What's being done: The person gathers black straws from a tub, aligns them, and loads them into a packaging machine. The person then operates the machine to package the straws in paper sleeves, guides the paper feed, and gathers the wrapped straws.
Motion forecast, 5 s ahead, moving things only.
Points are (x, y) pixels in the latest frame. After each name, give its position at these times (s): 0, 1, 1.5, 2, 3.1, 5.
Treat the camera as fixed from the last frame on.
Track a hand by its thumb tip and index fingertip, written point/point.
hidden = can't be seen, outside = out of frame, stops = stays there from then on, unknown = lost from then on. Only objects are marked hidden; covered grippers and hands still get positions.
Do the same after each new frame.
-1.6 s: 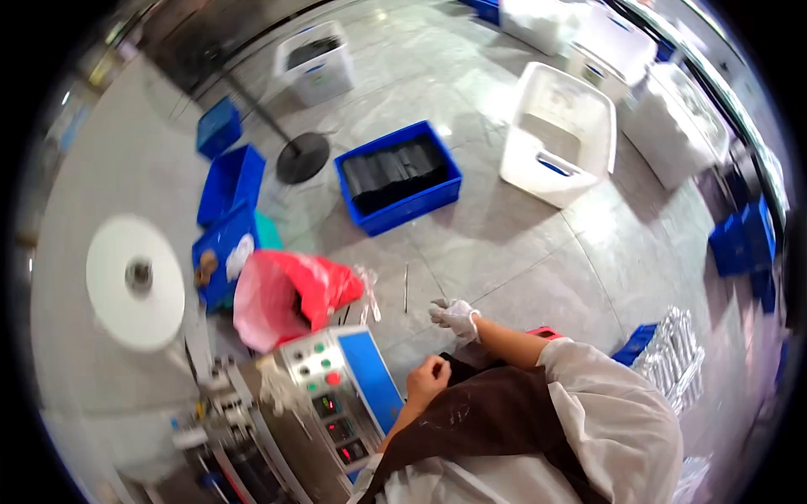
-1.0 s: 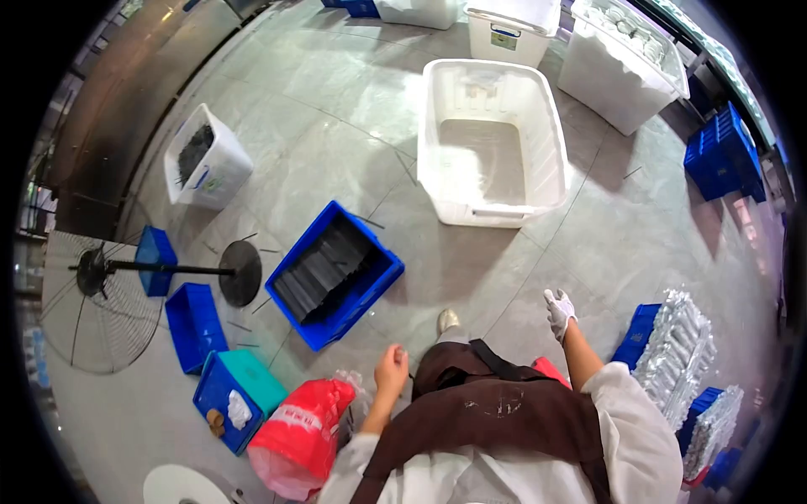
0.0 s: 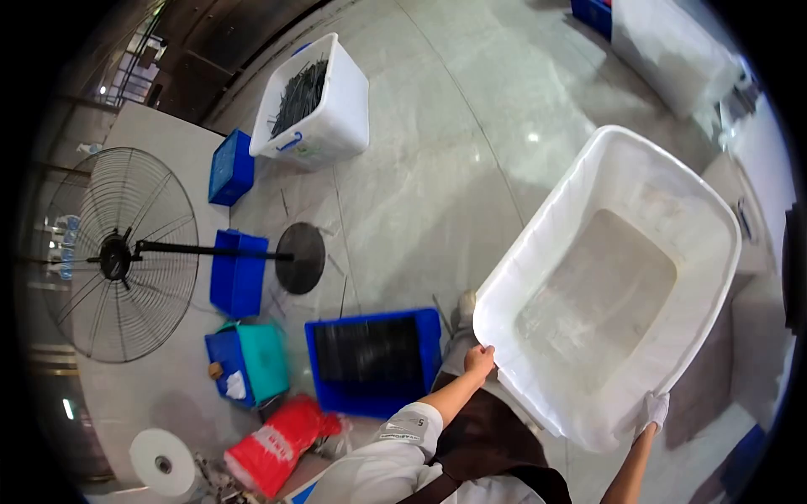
empty white plastic tub: (605, 290) (545, 37) (545, 37) (545, 37) hidden hidden
white tub of black straws: (310, 103) (310, 103) (317, 114) (345, 128) (464, 222) (517, 442)
left hand: (493, 348)/(493, 355) (289, 135)/(287, 126) (301, 131)/(304, 133) (356, 143)/(354, 144) (544, 312)/(542, 312) (484, 502)/(484, 502)
right hand: (651, 395)/(655, 395) (309, 124)/(308, 117) (324, 122)/(325, 122) (382, 126)/(379, 128) (575, 286)/(574, 288) (549, 500)/(553, 496)

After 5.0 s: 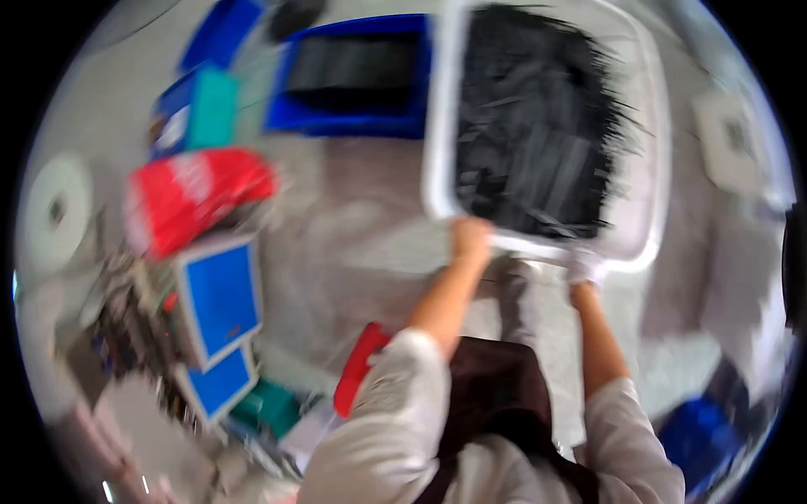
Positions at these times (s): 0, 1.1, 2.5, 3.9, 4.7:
white tub of black straws: (542, 126) (522, 194) stops
bundle of black straws: hidden (532, 248) (528, 248) (555, 215) (551, 275)
left hand: (489, 232)/(487, 236) (522, 233)/(493, 207) (530, 238)/(487, 218) (566, 248)/(547, 224) (574, 287)/(559, 283)
right hand: (574, 261)/(576, 260) (537, 264)/(571, 257) (534, 246)/(544, 241) (550, 253)/(557, 232) (577, 297)/(564, 273)

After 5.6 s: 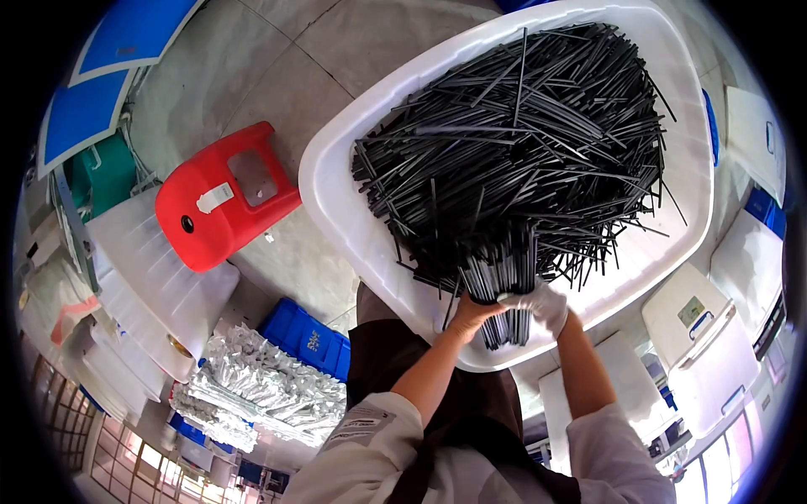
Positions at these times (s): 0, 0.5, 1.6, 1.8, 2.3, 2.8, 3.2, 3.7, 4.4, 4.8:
bundle of black straws: (499, 280) (441, 161) (523, 399) (509, 404) (492, 444) hidden hidden hidden hidden hidden
left hand: (507, 303)/(493, 278) (439, 152)/(444, 145) (529, 385)/(525, 354) (520, 404)/(520, 369) (500, 427)/(499, 404) unknown
right hand: (503, 302)/(502, 278) (425, 144)/(439, 137) (545, 415)/(537, 386) (535, 401)/(515, 388) (519, 459)/(504, 449) unknown

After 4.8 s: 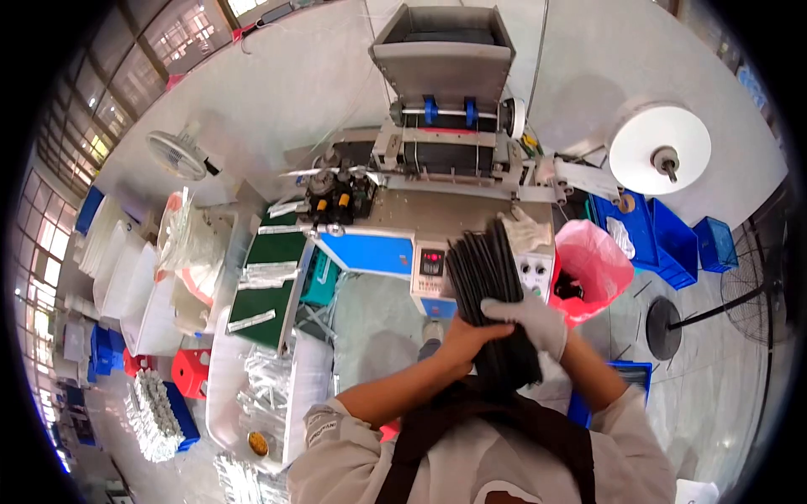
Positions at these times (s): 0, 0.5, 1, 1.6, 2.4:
bundle of black straws: (494, 309) outside (433, 40) (430, 42) hidden
left hand: (510, 329)/(501, 305) outside (468, 28)/(453, 36) (393, 38)/(389, 32) unknown
right hand: (489, 309)/(480, 291) outside (426, 40)/(427, 35) (442, 59)/(424, 28) unknown

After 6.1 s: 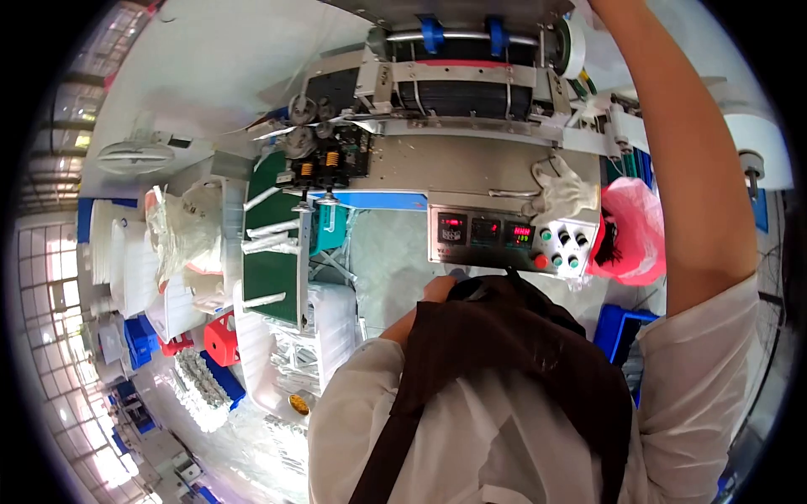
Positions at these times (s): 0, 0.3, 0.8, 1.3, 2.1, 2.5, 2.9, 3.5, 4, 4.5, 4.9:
left hand: (455, 289)/(455, 284) (459, 289)/(460, 284) (464, 299)/(460, 297) (448, 343)/(445, 337) (416, 396)/(412, 386) (393, 379)/(393, 372) (425, 399)/(430, 389) (483, 476)/(501, 460) (509, 459)/(518, 441) stops

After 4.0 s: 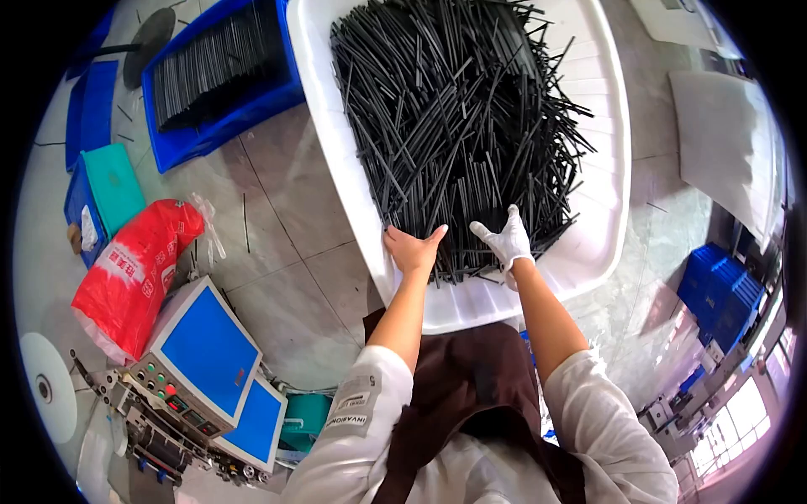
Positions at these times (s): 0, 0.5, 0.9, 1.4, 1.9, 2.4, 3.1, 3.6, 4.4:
bundle of black straws: (462, 227) (462, 227) (458, 221) (457, 224) (463, 208) (469, 220) (451, 210) (455, 209) (390, 51)
left hand: (442, 228)/(389, 228) (452, 211)/(406, 219) (455, 215)/(409, 219) (469, 233)/(440, 225) (488, 231)/(465, 208) (498, 260)/(474, 225) (482, 228)/(451, 213) (494, 239)/(472, 217) (413, 47)/(374, 65)
right hand: (476, 231)/(514, 209) (464, 218)/(486, 192) (467, 225)/(486, 201) (467, 245)/(462, 219) (470, 244)/(464, 216) (470, 267)/(471, 221) (474, 251)/(474, 199) (473, 262)/(472, 204) (398, 83)/(432, 41)

